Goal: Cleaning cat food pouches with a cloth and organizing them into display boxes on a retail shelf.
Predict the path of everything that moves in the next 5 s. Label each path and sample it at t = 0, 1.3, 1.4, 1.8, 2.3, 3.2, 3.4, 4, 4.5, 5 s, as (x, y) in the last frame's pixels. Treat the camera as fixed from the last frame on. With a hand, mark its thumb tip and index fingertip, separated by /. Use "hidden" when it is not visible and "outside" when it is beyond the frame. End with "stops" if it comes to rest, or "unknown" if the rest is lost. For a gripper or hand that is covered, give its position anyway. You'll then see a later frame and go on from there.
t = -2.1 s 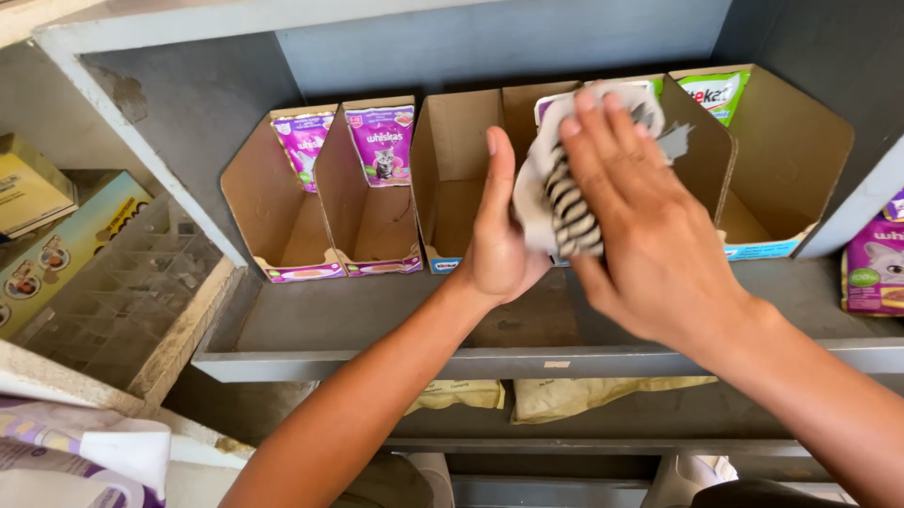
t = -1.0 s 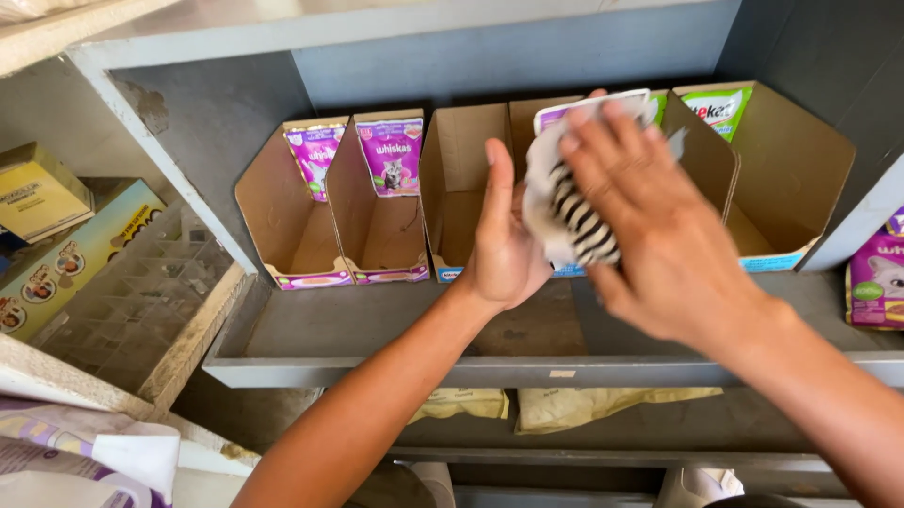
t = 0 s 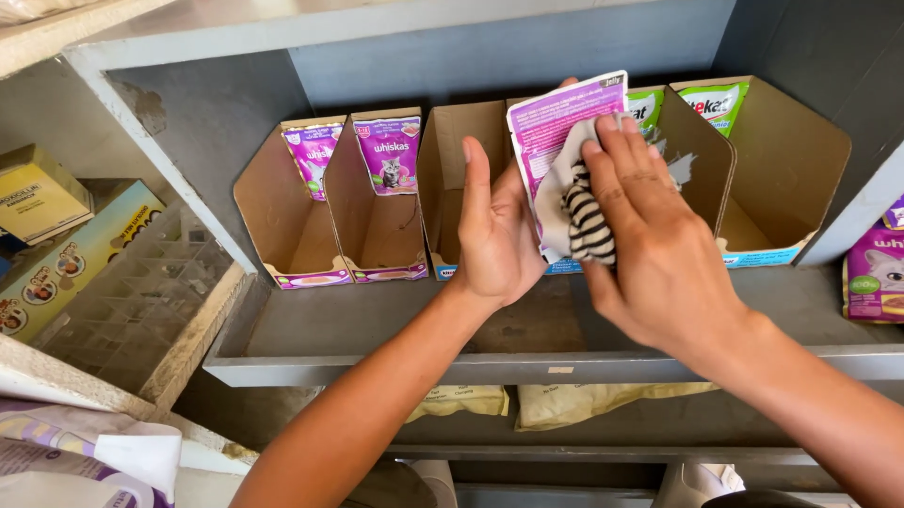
black-and-white striped cloth: (600, 193) (575, 230) (580, 201) (588, 200) (567, 231) (562, 251) (576, 212) (579, 209) (562, 239) (587, 210)
purple Whiskas kitten food pouch: (572, 167) (579, 163) (573, 164) (565, 170) (561, 168) (548, 154) (552, 154) (558, 167) (562, 169) (547, 169)
left hand: (465, 143)/(578, 100) (479, 143)/(595, 156) (472, 147)/(583, 141) (474, 151)/(583, 134) (470, 156)/(562, 145) (492, 142)/(580, 118) (502, 148)/(568, 124) (510, 151)/(575, 136) (492, 147)/(591, 154) (491, 146)/(566, 119)
right hand: (594, 252)/(589, 141) (577, 290)/(530, 192) (592, 264)/(551, 162) (595, 258)/(582, 148) (580, 299)/(531, 191) (574, 324)/(527, 213) (585, 273)/(568, 159) (596, 267)/(571, 159) (568, 312)/(524, 200) (600, 262)/(579, 160)

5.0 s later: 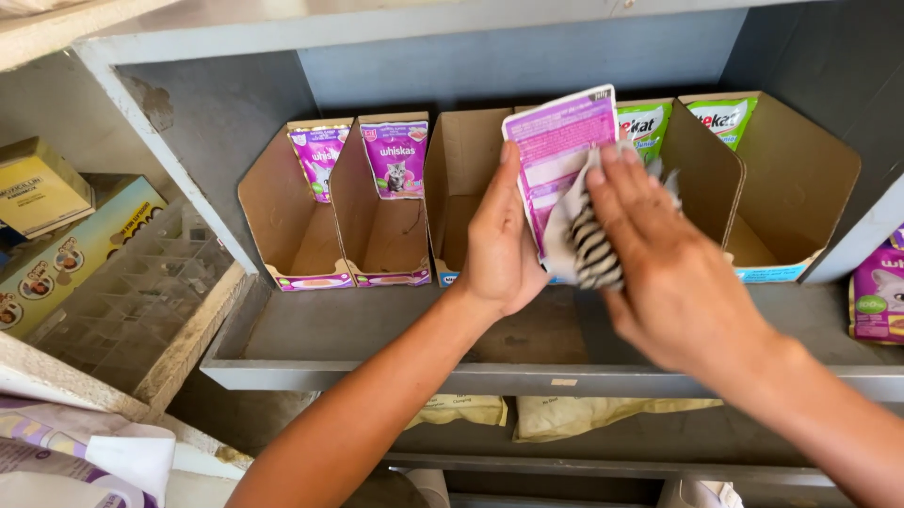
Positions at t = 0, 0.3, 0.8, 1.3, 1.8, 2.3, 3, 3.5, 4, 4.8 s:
black-and-white striped cloth: (605, 219) (605, 223) (585, 244) (578, 225) (584, 244) (588, 249) (576, 277) (591, 259) (677, 189) (613, 214)
purple Whiskas kitten food pouch: (565, 176) (567, 172) (564, 172) (567, 172) (561, 167) (565, 159) (541, 153) (529, 151) (550, 167) (591, 193)
left hand: (509, 152)/(586, 127) (520, 156)/(586, 137) (512, 163)/(572, 139) (499, 144)/(579, 128) (527, 155)/(606, 142) (521, 160)/(567, 146) (490, 147)/(561, 100) (478, 144)/(554, 95) (504, 145)/(592, 112) (515, 166)/(620, 149)
right hand: (615, 273)/(599, 168) (619, 285)/(595, 173) (605, 312)/(573, 200) (592, 283)/(560, 181) (587, 306)/(555, 205) (593, 319)/(563, 206) (581, 342)/(544, 242) (596, 317)/(573, 212) (690, 248)/(681, 136) (628, 270)/(598, 162)

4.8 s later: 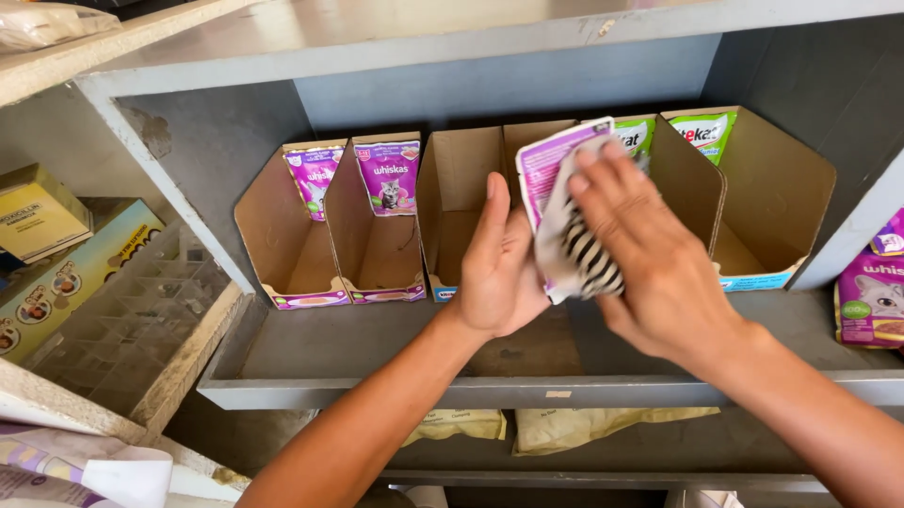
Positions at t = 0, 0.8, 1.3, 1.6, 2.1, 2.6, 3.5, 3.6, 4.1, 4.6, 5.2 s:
black-and-white striped cloth: (590, 226) (561, 230) (684, 220) (662, 231) (515, 300) (469, 294) (436, 291) stops
purple Whiskas kitten food pouch: (569, 206) (561, 168) (617, 142) (580, 167) (373, 190) (302, 150) (379, 165) (383, 159) (403, 169) stops
left hand: (495, 182)/(595, 163) (468, 179)/(580, 147) (550, 147)/(523, 52) (530, 158)/(533, 59) (337, 173)/(324, 124) (262, 136)/(246, 102) (330, 132)/(347, 117) (343, 124)/(356, 100) (352, 137)/(367, 135) (422, 160)/(399, 123) (357, 152)/(362, 135)
right hand: (608, 280)/(573, 178) (539, 280)/(562, 143) (629, 212)/(643, 150) (607, 241)/(614, 182) (498, 314)/(474, 266) (499, 337)/(446, 244) (460, 315)/(427, 254) (463, 314)/(429, 253) (462, 318)/(429, 254) stops

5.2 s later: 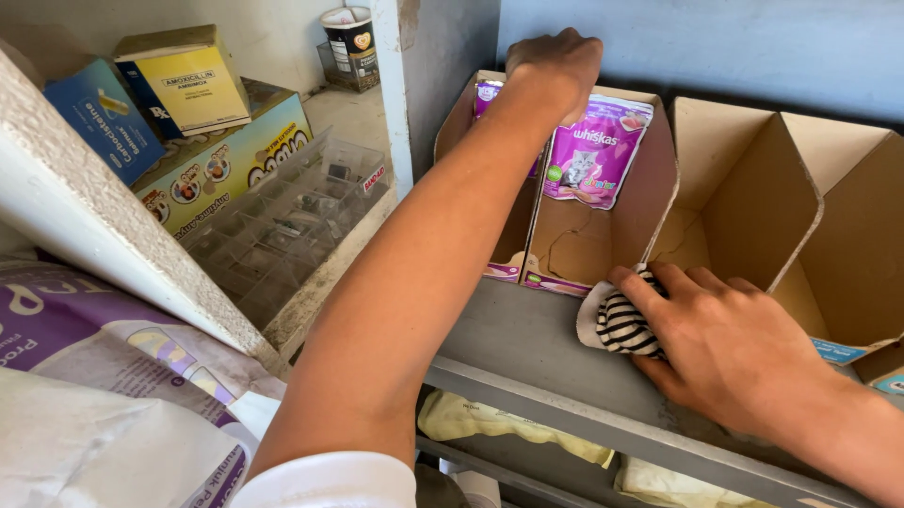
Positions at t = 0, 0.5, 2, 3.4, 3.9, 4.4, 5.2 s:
black-and-white striped cloth: (623, 315) (624, 314) (627, 318) hidden hidden hidden outside
purple Whiskas kitten food pouch: (595, 151) (600, 155) (597, 149) hidden hidden (687, 140) (687, 140)
left hand: (548, 113)/(561, 94) (637, 126)/(599, 104) (592, 242)/(585, 221) outside outside unknown

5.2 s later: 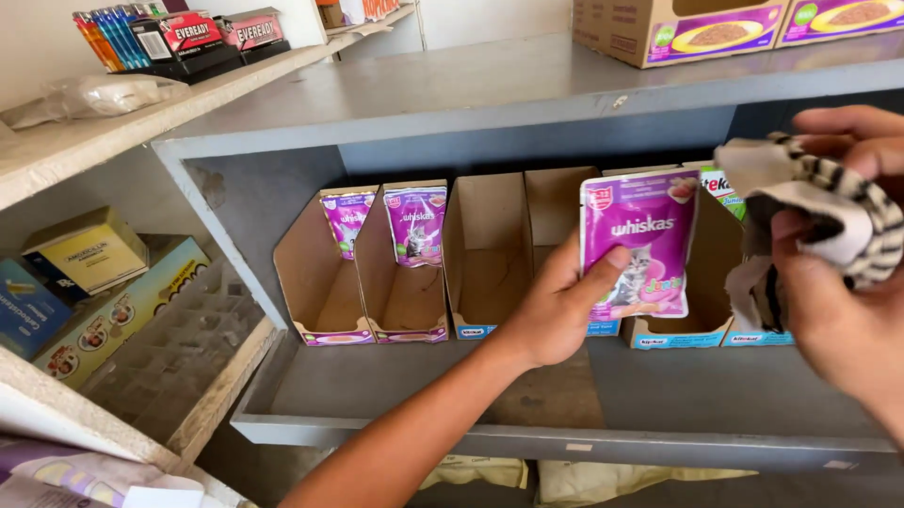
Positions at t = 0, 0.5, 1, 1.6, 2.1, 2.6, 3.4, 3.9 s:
black-and-white striped cloth: (805, 226) (625, 264) (616, 273) (627, 255) (608, 272) (621, 252) (612, 246) (614, 258)
purple Whiskas kitten food pouch: (637, 244) (615, 230) (616, 244) (602, 264) (601, 246) (596, 269) (609, 227) hidden
left hand: (620, 257)/(641, 225) (519, 223)/(613, 210) (531, 226)/(623, 220) (526, 230)/(623, 226) (519, 227)/(608, 222) (520, 228)/(626, 229) (539, 204)/(612, 198) (527, 211)/(609, 204)
right hand: (795, 223)/(849, 161) (608, 335)/(601, 229) (614, 342)/(596, 238) (609, 316)/(627, 222) (616, 337)/(582, 245) (615, 312)/(618, 222) (601, 315)/(573, 223) (582, 319)/(562, 235)

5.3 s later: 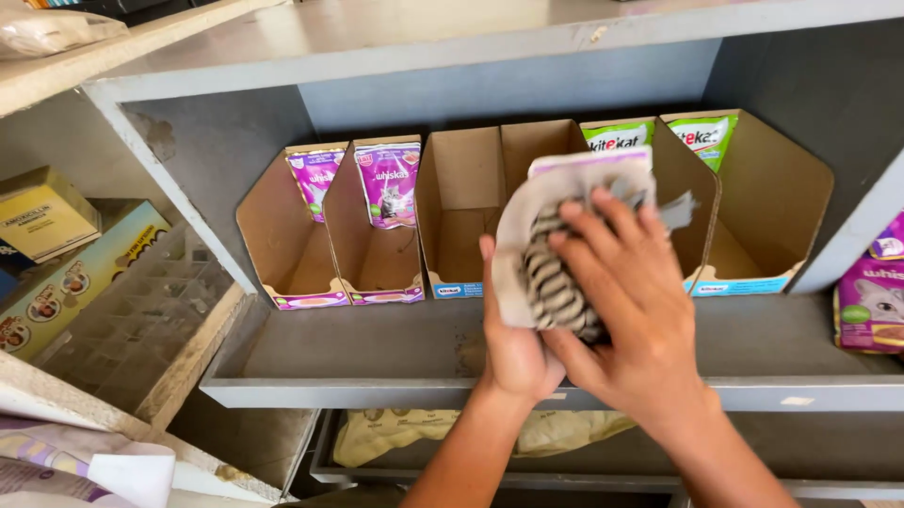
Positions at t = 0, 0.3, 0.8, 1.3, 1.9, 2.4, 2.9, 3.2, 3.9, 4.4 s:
black-and-white striped cloth: (572, 251) (561, 259) (573, 235) (579, 241) (596, 238) (557, 265) (574, 253) (573, 257) (542, 273) (597, 247)
purple Whiskas kitten food pouch: (590, 219) (579, 206) (563, 225) (568, 229) (582, 230) (594, 231) (580, 240) (571, 246) (588, 221) (569, 258)
left hand: (486, 248)/(567, 218) (481, 245)/(543, 219) (470, 253)/(564, 221) (499, 258)/(567, 233) (493, 259)/(588, 224) (486, 275)/(523, 215) (489, 272)/(567, 241) (489, 268)/(579, 230) (508, 291)/(539, 266) (494, 269)/(578, 224)
right hand: (543, 320)/(554, 242) (555, 311)/(555, 223) (559, 288)/(574, 219) (558, 290)/(577, 214) (569, 275)/(596, 204) (550, 321)/(551, 240) (555, 304)/(571, 222) (557, 294)/(576, 220) (526, 338)/(522, 254) (582, 278)/(604, 212)

